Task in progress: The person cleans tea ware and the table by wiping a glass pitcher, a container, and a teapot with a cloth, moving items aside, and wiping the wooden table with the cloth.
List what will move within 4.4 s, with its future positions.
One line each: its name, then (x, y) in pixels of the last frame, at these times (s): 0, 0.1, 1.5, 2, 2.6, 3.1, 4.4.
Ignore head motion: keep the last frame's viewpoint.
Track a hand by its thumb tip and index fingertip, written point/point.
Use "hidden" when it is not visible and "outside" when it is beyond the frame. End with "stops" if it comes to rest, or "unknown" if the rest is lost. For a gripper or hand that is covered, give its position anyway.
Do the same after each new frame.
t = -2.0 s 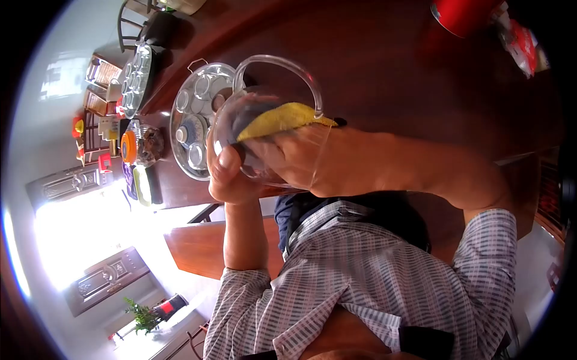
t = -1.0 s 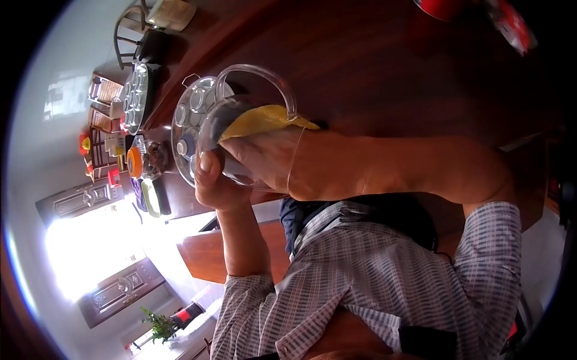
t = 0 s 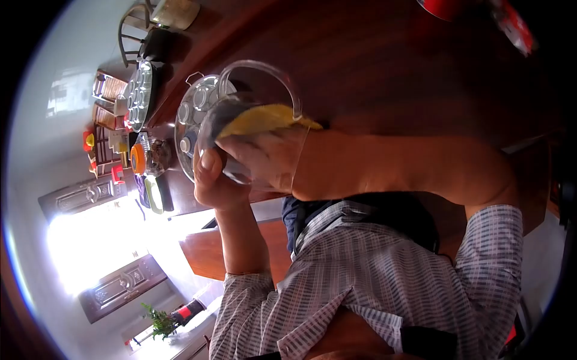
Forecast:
clear glass pitcher: (251, 144) (251, 144) (256, 130) (261, 132) (259, 128) (183, 127) (146, 184)
grey and yellow cloth: (252, 121) (255, 123) (255, 107) (263, 119) (269, 123) (273, 83) (307, 78)
left hand: (196, 154)/(223, 104) (202, 157)/(231, 105) (188, 140)/(222, 97) (207, 138)/(231, 93) (209, 130)/(237, 95) (138, 156)/(176, 117) (130, 227)/(148, 154)
right hand: (255, 177)/(226, 160) (261, 181)/(232, 166) (264, 169)/(234, 149) (273, 177)/(240, 154) (283, 164)/(256, 158) (279, 61)/(240, 53) (308, 93)/(336, 80)

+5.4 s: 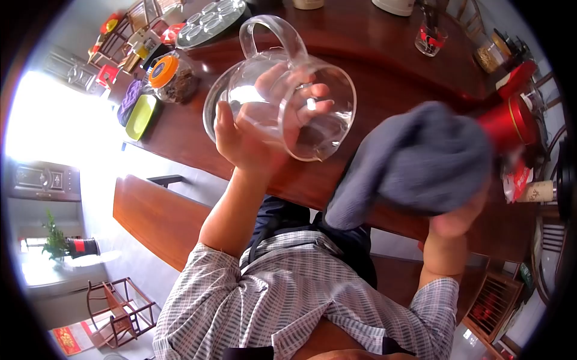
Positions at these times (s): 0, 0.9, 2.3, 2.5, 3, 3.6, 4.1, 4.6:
clear glass pitcher: (288, 101) (332, 121) (327, 118) (313, 107) (314, 115) (333, 124) (334, 130) (345, 136)
grey and yellow cloth: (419, 162) (351, 136) (344, 128) (335, 118) (327, 120) (333, 122) (323, 124) (332, 132)
left hand: (206, 99)/(290, 63) (294, 129)/(320, 88) (285, 115)/(310, 89) (262, 107)/(293, 83) (277, 116)/(297, 88) (295, 115)/(321, 96) (304, 128)/(323, 100) (320, 141)/(330, 112)
right hand: (439, 183)/(447, 128) (371, 153)/(366, 126) (374, 166)/(369, 139) (366, 150)/(393, 82) (356, 173)/(348, 138) (370, 167)/(361, 140) (339, 214)/(336, 110) (357, 197)/(334, 119)

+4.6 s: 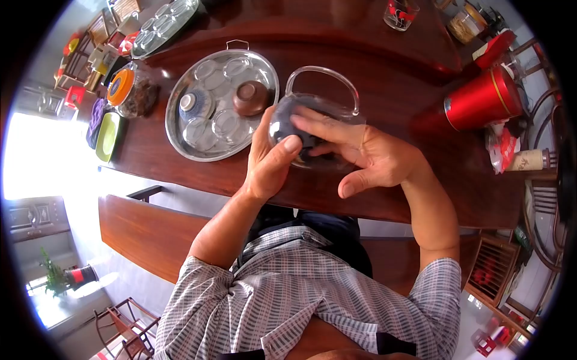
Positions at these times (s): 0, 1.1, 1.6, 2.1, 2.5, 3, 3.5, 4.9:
clear glass pitcher: (316, 129) (287, 132) (292, 140) (312, 158) (315, 156) (323, 153) (317, 152) (309, 150)
grey and yellow cloth: (299, 128) (274, 133) (290, 139) (296, 157) (298, 157) (302, 154) (301, 152) (295, 152)
left hand: (287, 140)/(296, 103) (256, 155)/(264, 99) (244, 137)/(277, 110) (275, 137)/(302, 125) (278, 133)/(302, 132) (285, 132)/(303, 131) (282, 131)/(299, 139) (255, 132)/(292, 129)
right hand: (336, 197)/(300, 113) (326, 175)/(309, 120) (336, 170)/(323, 153) (325, 178)/(296, 151) (329, 189)/(308, 163) (331, 168)/(310, 140) (324, 176)/(305, 147) (319, 188)/(306, 168)

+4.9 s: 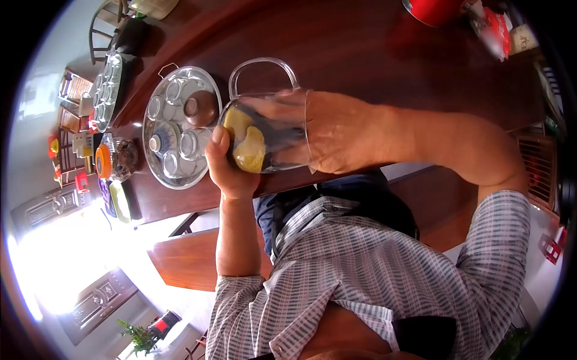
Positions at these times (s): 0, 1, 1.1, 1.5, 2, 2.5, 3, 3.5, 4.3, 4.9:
clear glass pitcher: (266, 130) (267, 133) (271, 131) (269, 129) (284, 105) (286, 84) (281, 91) (280, 87) (284, 100) (255, 105)
grey and yellow cloth: (254, 139) (257, 141) (259, 138) (256, 140) (266, 113) (268, 79) (270, 111) (267, 89) (279, 119) (289, 103)
left hand: (203, 144)/(239, 119) (204, 155)/(234, 128) (214, 148)/(244, 120) (227, 143)/(225, 110) (244, 128)/(230, 55) (254, 91)/(255, 34) (243, 99)/(264, 39) (231, 90)/(260, 39) (255, 112)/(268, 44) (291, 155)/(214, 43)
right hand: (297, 162)/(274, 148) (316, 166)/(286, 158) (312, 162)/(271, 158) (309, 158)/(280, 155) (307, 164)/(291, 148) (305, 160)/(291, 108) (311, 169)/(287, 142) (291, 161)/(266, 111) (318, 172)/(287, 143) (313, 183)/(266, 134)

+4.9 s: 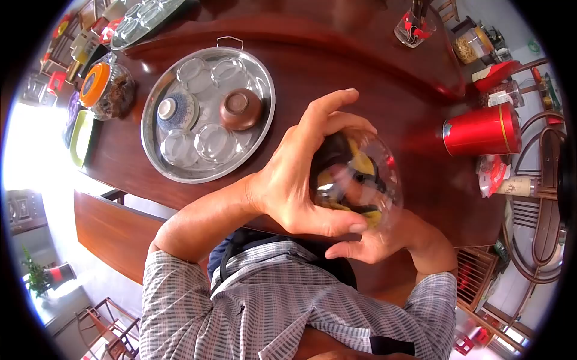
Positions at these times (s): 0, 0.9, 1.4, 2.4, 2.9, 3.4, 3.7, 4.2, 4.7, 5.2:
grey and yellow cloth: (352, 175) (351, 160) (353, 164) (348, 171) (353, 169) (347, 178) (348, 167) (348, 172) (351, 187) (347, 171)
left hand: (354, 231)/(352, 89) (351, 217)/(354, 87) (359, 193)/(353, 95) (351, 192)/(354, 99) (356, 194)/(355, 97) (362, 199)/(357, 104) (356, 167)/(347, 104) (357, 180)/(354, 100) (358, 181)/(354, 107) (360, 171)/(351, 101)
right hand: (329, 247)/(323, 193) (330, 235)/(335, 169) (332, 226)/(365, 151) (333, 238)/(344, 164) (329, 227)/(369, 149) (333, 240)/(349, 159) (331, 242)/(368, 131) (329, 220)/(337, 158) (334, 239)/(337, 159) (336, 253)/(365, 139)

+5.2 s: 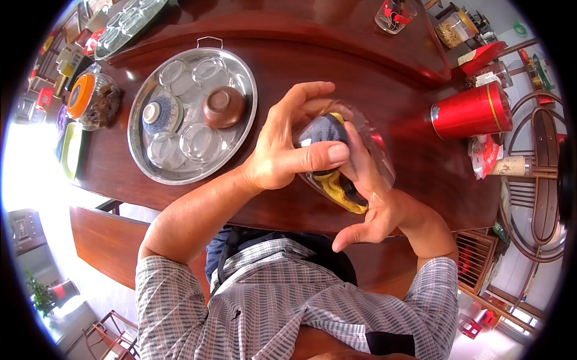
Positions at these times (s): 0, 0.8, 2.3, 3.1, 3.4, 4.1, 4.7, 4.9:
clear glass pitcher: (344, 157) (348, 158) (334, 136) (378, 94) (365, 103) (378, 121) (386, 86) (361, 102)
grey and yellow cloth: (332, 157) (337, 159) (394, 200) stops
left hand: (344, 156)/(332, 88) (348, 168)/(337, 84) (220, 93)/(354, 86) (328, 133)/(301, 78) (393, 191)/(304, 80) (410, 174)/(337, 74) (295, 149)/(286, 34) (255, 61)/(356, 70)
right hand: (329, 244)/(347, 123) (318, 211)/(317, 138) (374, 183)/(390, 154) (375, 181)/(393, 176) (373, 181)/(388, 177) (366, 190)/(374, 179) (422, 154)/(413, 161) (419, 135)/(400, 153)

